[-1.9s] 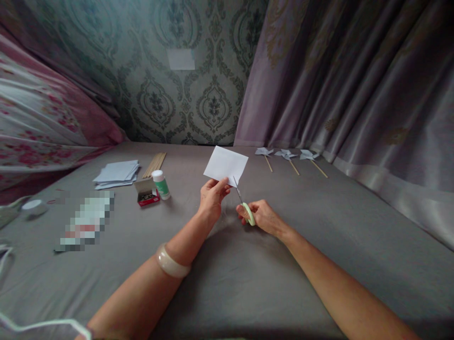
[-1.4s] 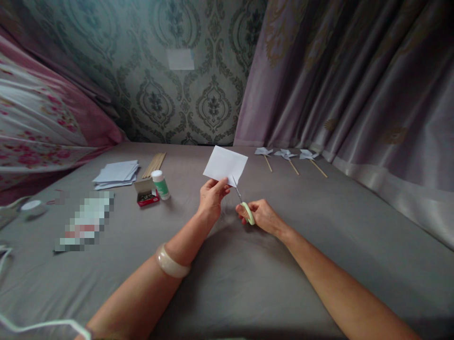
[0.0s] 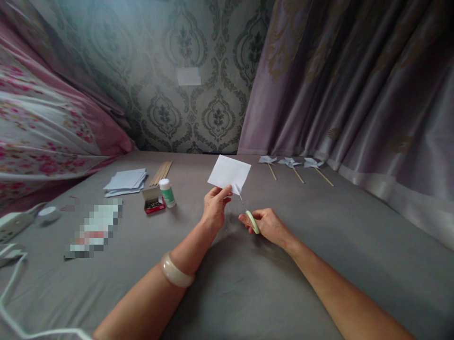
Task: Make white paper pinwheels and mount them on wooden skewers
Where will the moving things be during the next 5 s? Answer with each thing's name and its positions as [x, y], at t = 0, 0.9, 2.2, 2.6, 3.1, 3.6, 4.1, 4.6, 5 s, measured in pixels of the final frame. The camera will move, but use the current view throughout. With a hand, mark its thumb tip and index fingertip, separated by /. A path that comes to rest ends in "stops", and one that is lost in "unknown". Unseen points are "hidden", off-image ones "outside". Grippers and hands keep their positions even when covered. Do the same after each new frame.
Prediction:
white paper square: [230, 175] [235, 176] [235, 176] [235, 176] [234, 176] [234, 176] [225, 176] [247, 191] [252, 196]
scissors with pale green handles: [247, 210] [248, 209] [249, 208] [249, 208] [249, 208] [249, 208] [250, 209] [281, 189] [277, 191]
left hand: [233, 186]/[229, 190] [238, 189]/[234, 192] [237, 188]/[234, 190] [237, 188]/[234, 190] [237, 188]/[233, 192] [237, 188]/[233, 192] [225, 186]/[221, 188] [242, 196]/[239, 197] [243, 194]/[241, 197]
right hand: [238, 217]/[247, 230] [239, 214]/[248, 229] [239, 214]/[248, 228] [238, 215]/[249, 228] [239, 214]/[249, 228] [239, 214]/[249, 228] [240, 220]/[248, 224] [266, 191]/[269, 199] [262, 198]/[273, 205]

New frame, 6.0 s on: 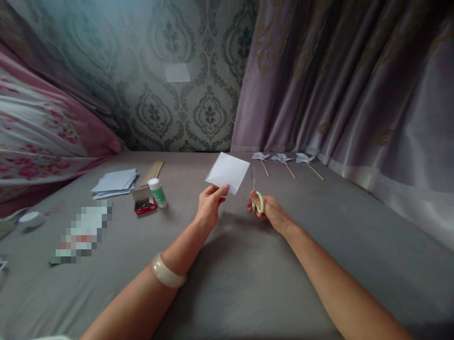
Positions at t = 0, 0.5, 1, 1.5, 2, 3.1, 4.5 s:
scissors with pale green handles: [255, 193] [242, 208] [242, 207] stops
right hand: [250, 191]/[249, 208] [235, 212]/[241, 225] [233, 212]/[243, 225] stops

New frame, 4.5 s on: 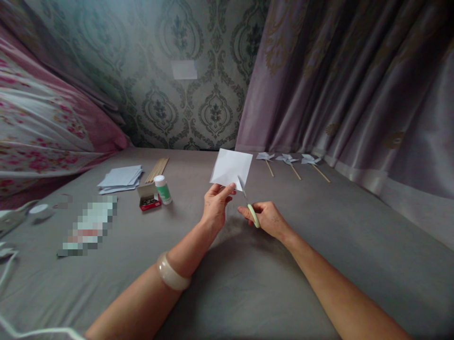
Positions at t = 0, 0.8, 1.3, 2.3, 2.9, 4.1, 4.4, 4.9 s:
white paper square: [231, 169] [231, 169] [231, 169] [227, 168] [238, 183] [245, 189] [249, 181] [232, 169]
scissors with pale green handles: [249, 204] [249, 204] [249, 204] [247, 210] [272, 187] [271, 190] [276, 188] [266, 191]
left hand: [236, 185]/[231, 188] [237, 186]/[232, 186] [237, 185]/[232, 186] [232, 184]/[227, 187] [229, 187]/[227, 189] [235, 187]/[232, 184] [246, 192]/[241, 192] [236, 184]/[230, 187]
right hand: [237, 211]/[250, 223] [239, 210]/[251, 222] [238, 209]/[251, 222] [237, 219]/[248, 224] [260, 187]/[261, 198] [257, 195]/[265, 202] [263, 190]/[267, 197] [255, 192]/[258, 205]

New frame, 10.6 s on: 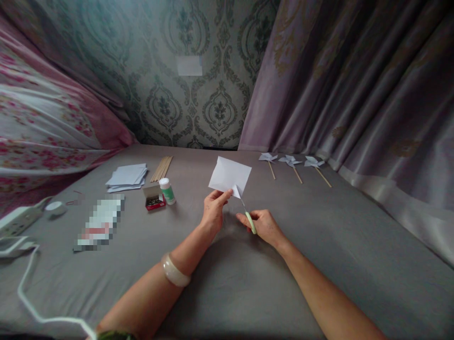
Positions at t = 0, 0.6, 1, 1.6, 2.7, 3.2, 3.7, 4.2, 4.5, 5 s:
white paper square: [230, 177] [231, 180] [230, 181] [223, 177] [236, 173] [225, 167] [216, 167] stops
scissors with pale green handles: [246, 212] [246, 211] [245, 212] [265, 194] [257, 181] [250, 188] [233, 201] stops
left hand: [233, 191]/[230, 195] [234, 191]/[231, 194] [233, 192]/[230, 194] [220, 188]/[218, 189] [234, 187]/[230, 193] [226, 180]/[223, 185] [216, 178]/[214, 183] stops
right hand: [236, 217]/[249, 229] [236, 216]/[249, 229] [236, 215]/[248, 230] [252, 200]/[253, 201] [245, 181]/[248, 189] [240, 186]/[241, 200] [223, 202]/[233, 217] [221, 207]/[230, 223] stops

